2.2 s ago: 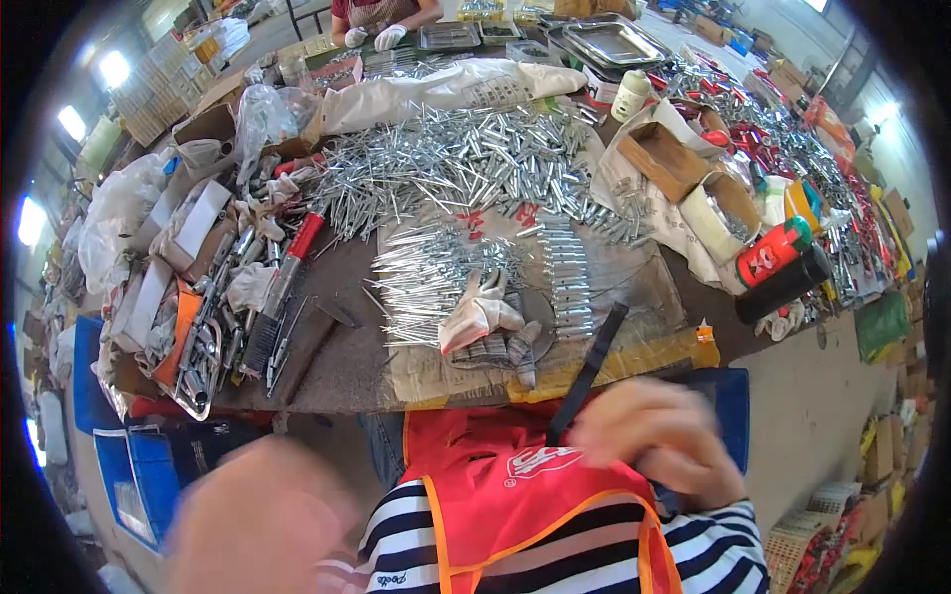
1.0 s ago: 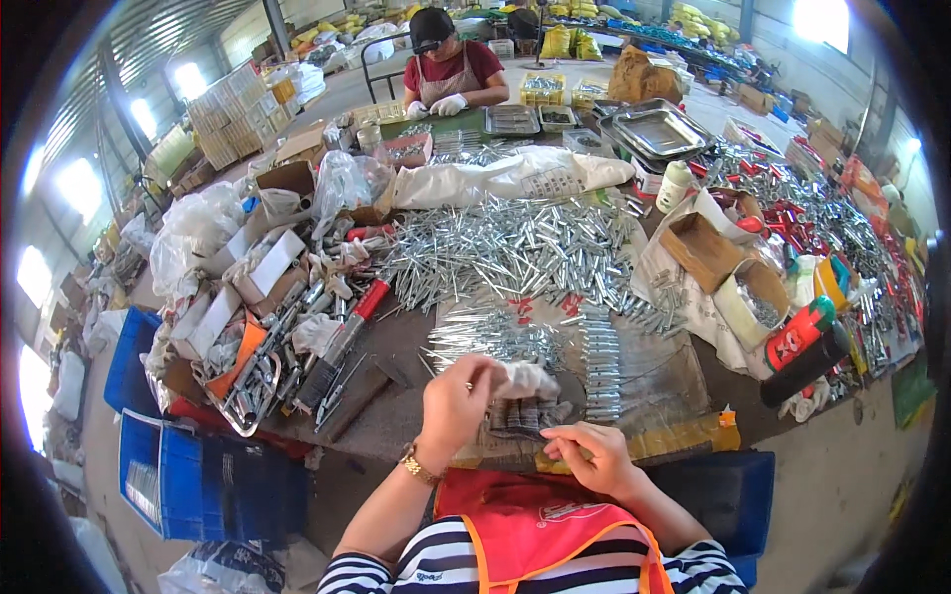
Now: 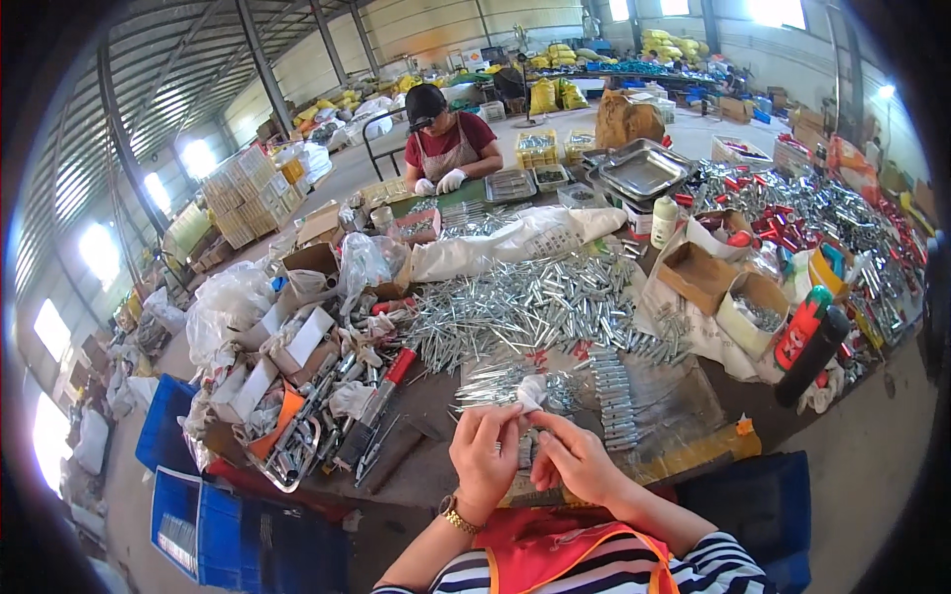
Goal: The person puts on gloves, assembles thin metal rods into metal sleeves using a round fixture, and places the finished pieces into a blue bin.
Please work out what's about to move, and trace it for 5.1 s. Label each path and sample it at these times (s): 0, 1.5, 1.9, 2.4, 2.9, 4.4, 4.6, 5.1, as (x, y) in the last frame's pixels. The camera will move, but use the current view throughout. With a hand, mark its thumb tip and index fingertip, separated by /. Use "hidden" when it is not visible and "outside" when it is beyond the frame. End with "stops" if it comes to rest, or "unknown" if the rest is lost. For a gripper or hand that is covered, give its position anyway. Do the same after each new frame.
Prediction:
white work glove: (529, 395) (527, 400) (570, 421) hidden hidden hidden hidden hidden
gray knit glove: (544, 448) (544, 448) (544, 448) (544, 448) (544, 448) (544, 422) (543, 420) (499, 409)
left hand: (514, 421)/(515, 410) (599, 461)/(592, 449) (591, 465)/(606, 474) (564, 518)/(574, 505) (563, 501)/(561, 491) (500, 421)/(489, 406) (540, 452)/(547, 438) (500, 432)/(504, 403)
right hand: (542, 438)/(525, 421) (567, 340)/(548, 328) (659, 344)/(587, 333) (508, 520)/(467, 539) (599, 455)/(577, 450) (574, 425)/(569, 410) (554, 413)/(556, 398) (519, 446)/(519, 431)

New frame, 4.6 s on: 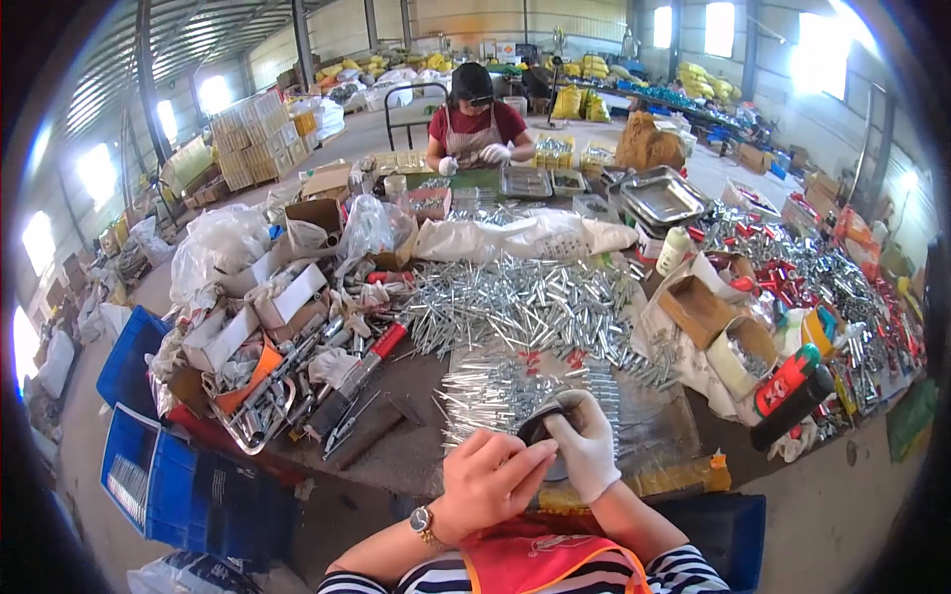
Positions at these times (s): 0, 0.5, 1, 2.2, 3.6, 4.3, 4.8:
gray knit glove: (541, 423) (495, 402) (519, 393) (422, 457) hidden hidden hidden
left hand: (534, 455)/(546, 442) (492, 429)/(501, 399) (506, 423)/(513, 393) (384, 396)/(429, 397) (446, 442)/(451, 441) (435, 442)/(434, 428) (436, 446)/(432, 440)
right hand: (549, 417)/(553, 402) (509, 445)/(513, 430) (528, 449)/(523, 446) (480, 461)/(458, 459) (582, 437)/(576, 424) (580, 382)/(578, 373) (574, 369)/(573, 366)

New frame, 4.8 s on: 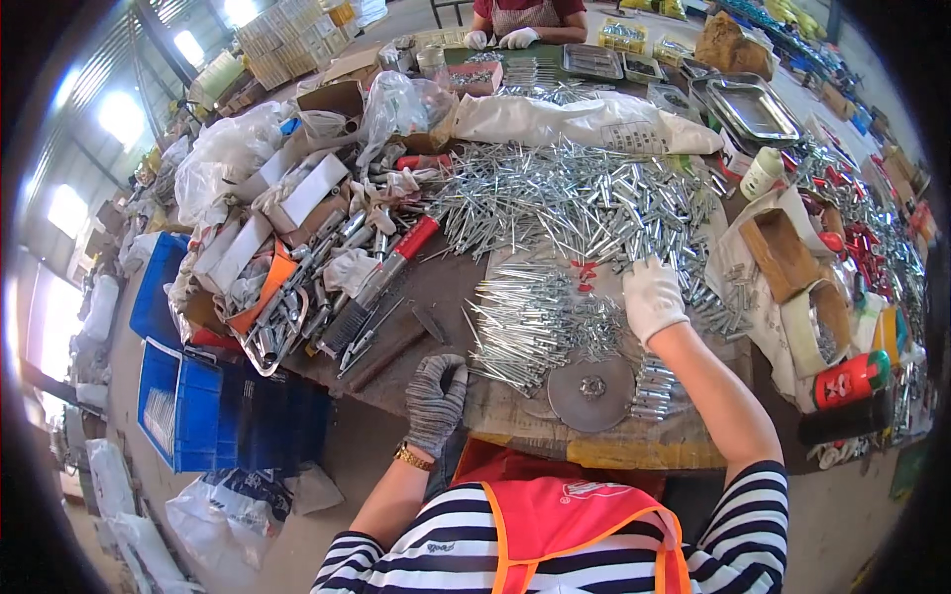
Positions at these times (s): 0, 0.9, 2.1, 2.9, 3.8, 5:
metal sleeve: hidden (611, 425) (615, 385) hidden (590, 416) (587, 436)
thin metal rod: hidden hidden (571, 380) (560, 379) (558, 408) (561, 428)
left hand: (461, 369)/(457, 361) (465, 313)/(474, 305) (545, 392)/(543, 385) (544, 393)/(541, 384) (533, 408)/(535, 400) (536, 433)/(546, 420)
right hand: (634, 292)/(633, 287) (602, 429)/(609, 421) (612, 394)/(620, 371) (628, 372)/(628, 351) (595, 421)/(595, 407) (583, 443)/(589, 432)

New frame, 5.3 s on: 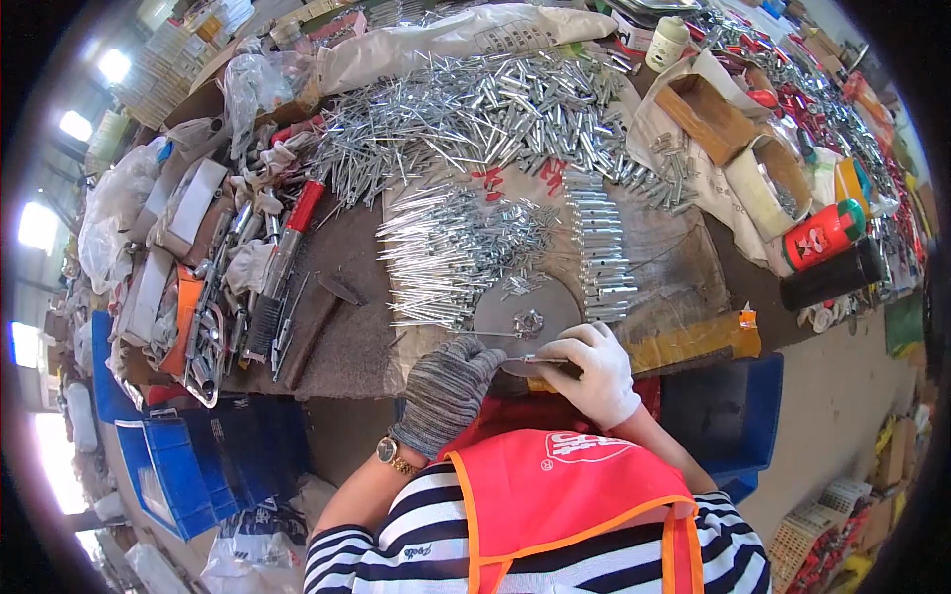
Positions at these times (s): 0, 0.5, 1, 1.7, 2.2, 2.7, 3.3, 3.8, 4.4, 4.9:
hammer with dark handle: (316, 319) (316, 319) (316, 319) (316, 319) (316, 319) (316, 319) (316, 319) (324, 311) (483, 374) (492, 372)
thin metal rod: (514, 358) (517, 358) (510, 358) (500, 357) (508, 355) (501, 355) (493, 355) (495, 354) (494, 352) (487, 353)
left hand: (490, 374)/(497, 355) (495, 371)/(502, 355) (502, 320)/(495, 307) (499, 311)/(502, 298) (510, 353)/(509, 339) (516, 363)/(524, 350) (401, 348)/(377, 310) (326, 330)/(308, 313) (461, 395)/(499, 353) (462, 397)/(506, 357)
right hand: (544, 367)/(546, 353) (543, 367)/(544, 354) (543, 366)/(543, 356) (540, 366)/(541, 356) (539, 365)/(540, 356) (538, 369)/(540, 355) (541, 368)/(533, 353) (540, 362)/(537, 353) (540, 364)/(541, 337) (542, 363)/(540, 332)

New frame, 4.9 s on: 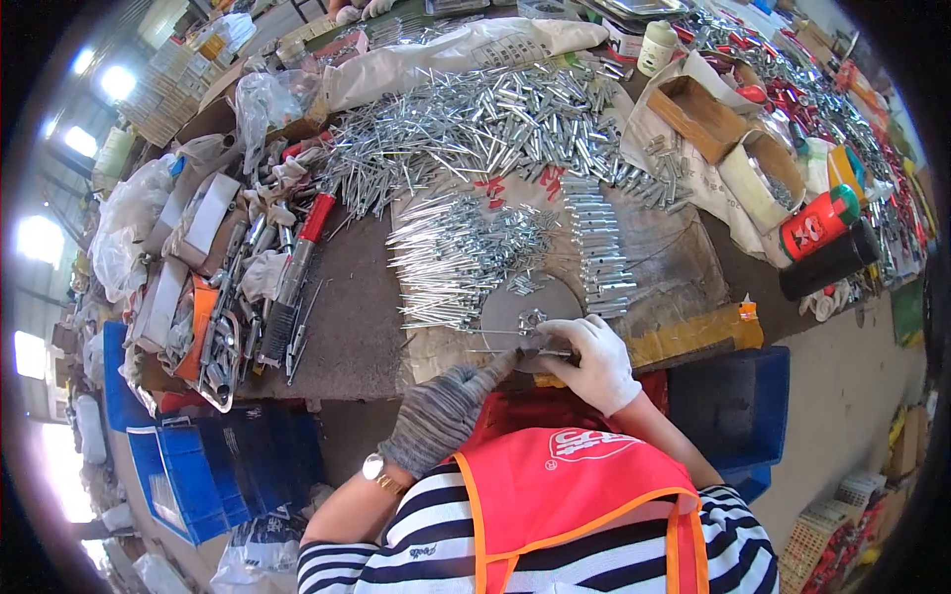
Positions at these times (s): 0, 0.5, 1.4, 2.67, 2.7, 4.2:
hammer with dark handle: (498, 367) (467, 345) hidden (488, 341) (493, 334) (374, 329)
left hand: (470, 392)/(511, 352) (454, 359)/(474, 323) (509, 344)/(516, 316) (491, 354)/(513, 308) (482, 361)/(510, 315) (368, 357)/(369, 330)
right hand: (547, 359)/(544, 329) (549, 356)/(542, 346) (566, 348)/(563, 335) (557, 352)/(558, 336) (555, 353)/(555, 337) (546, 358)/(538, 348)

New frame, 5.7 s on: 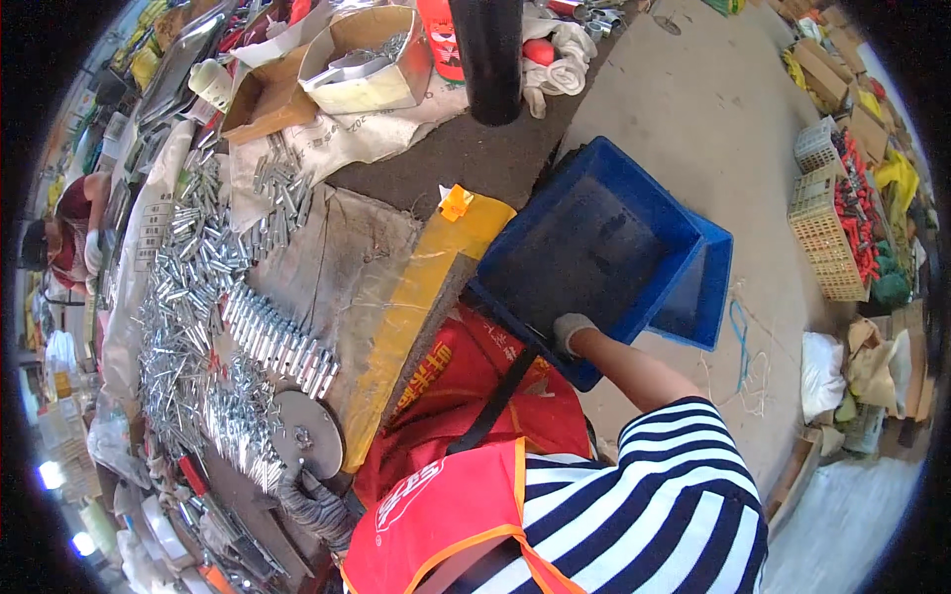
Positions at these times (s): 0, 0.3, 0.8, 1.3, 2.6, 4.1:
metal sleeve: (326, 383) (326, 383) (326, 383) (319, 347) (323, 451) (330, 449)
left hand: (301, 473)/(291, 468) (307, 470)/(296, 467) (312, 471)/(303, 467) (318, 465)/(306, 464) (332, 474)/(323, 462) (305, 456)/(297, 441)
right hand: (558, 339)/(561, 337) (560, 339)/(562, 335) (449, 258)/(442, 246) (343, 333)/(326, 324) (346, 440)/(329, 440) (348, 446)/(333, 444)

